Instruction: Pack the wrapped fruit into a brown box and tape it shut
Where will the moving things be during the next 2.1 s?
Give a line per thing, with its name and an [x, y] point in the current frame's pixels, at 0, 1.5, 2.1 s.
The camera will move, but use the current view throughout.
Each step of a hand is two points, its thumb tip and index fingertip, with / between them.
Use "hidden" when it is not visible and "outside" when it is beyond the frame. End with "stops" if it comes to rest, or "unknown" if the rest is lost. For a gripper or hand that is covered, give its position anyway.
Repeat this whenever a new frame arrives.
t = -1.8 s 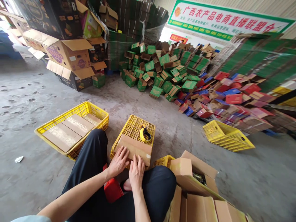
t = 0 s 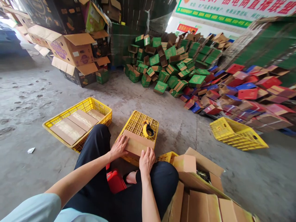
right hand: [144, 151]/[148, 146] [128, 143]/[128, 136] [147, 152]/[147, 147]

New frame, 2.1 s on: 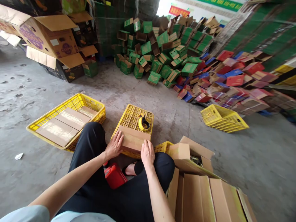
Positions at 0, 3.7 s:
left hand: [121, 150]/[123, 135] [126, 131]/[123, 125]
right hand: [144, 144]/[144, 139] [148, 136]/[154, 136]

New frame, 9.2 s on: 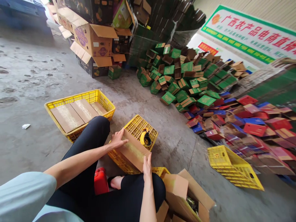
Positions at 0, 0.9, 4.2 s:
taped brown cardboard box: [132, 152] [132, 150] [103, 107]
left hand: [126, 141]/[124, 129] [126, 159]/[129, 138] [98, 99]/[95, 95]

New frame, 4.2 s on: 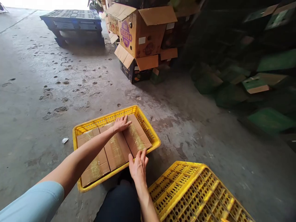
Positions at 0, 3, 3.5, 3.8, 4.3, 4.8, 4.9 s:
taped brown cardboard box: [136, 137] hidden hidden [129, 136] stops

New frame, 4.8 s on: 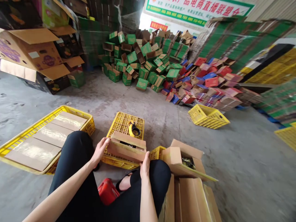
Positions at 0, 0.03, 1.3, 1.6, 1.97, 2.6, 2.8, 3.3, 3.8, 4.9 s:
left hand: [109, 140]/[112, 140] [108, 139]/[111, 141] [123, 153]/[120, 148] [120, 153]/[119, 148] [118, 150]/[119, 146] [107, 141]/[108, 138] [108, 145]/[107, 140] [116, 155]/[119, 135] [123, 148]/[121, 132] [121, 155]/[122, 135]
right hand: [149, 153]/[143, 147] [151, 154]/[143, 148] [133, 154]/[131, 152] [135, 153]/[134, 152] [131, 151]/[131, 152] [139, 157]/[143, 147] [140, 156]/[143, 144] [132, 160]/[139, 138] [130, 161]/[136, 140] [143, 148]/[141, 147]

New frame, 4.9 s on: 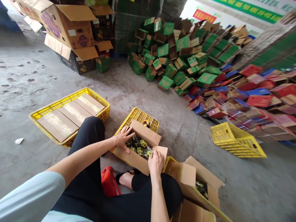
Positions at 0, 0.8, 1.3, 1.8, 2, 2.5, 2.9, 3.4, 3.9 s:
plastic-wrapped yellow-green fruit: [148, 153] [151, 151] [208, 191] [199, 179] stops
left hand: [129, 153]/[134, 133] [129, 153]/[134, 133] [128, 154]/[132, 135] [129, 153]/[133, 134] [128, 153]/[134, 133] [130, 153]/[134, 132] [130, 144]/[134, 138] stops
right hand: [154, 154]/[151, 153] [158, 145]/[157, 147] [225, 191]/[221, 192] [143, 155]/[145, 152] [140, 157]/[141, 155] [150, 147]/[148, 141] [149, 154]/[148, 151] [139, 151]/[141, 146] [141, 149]/[139, 141]

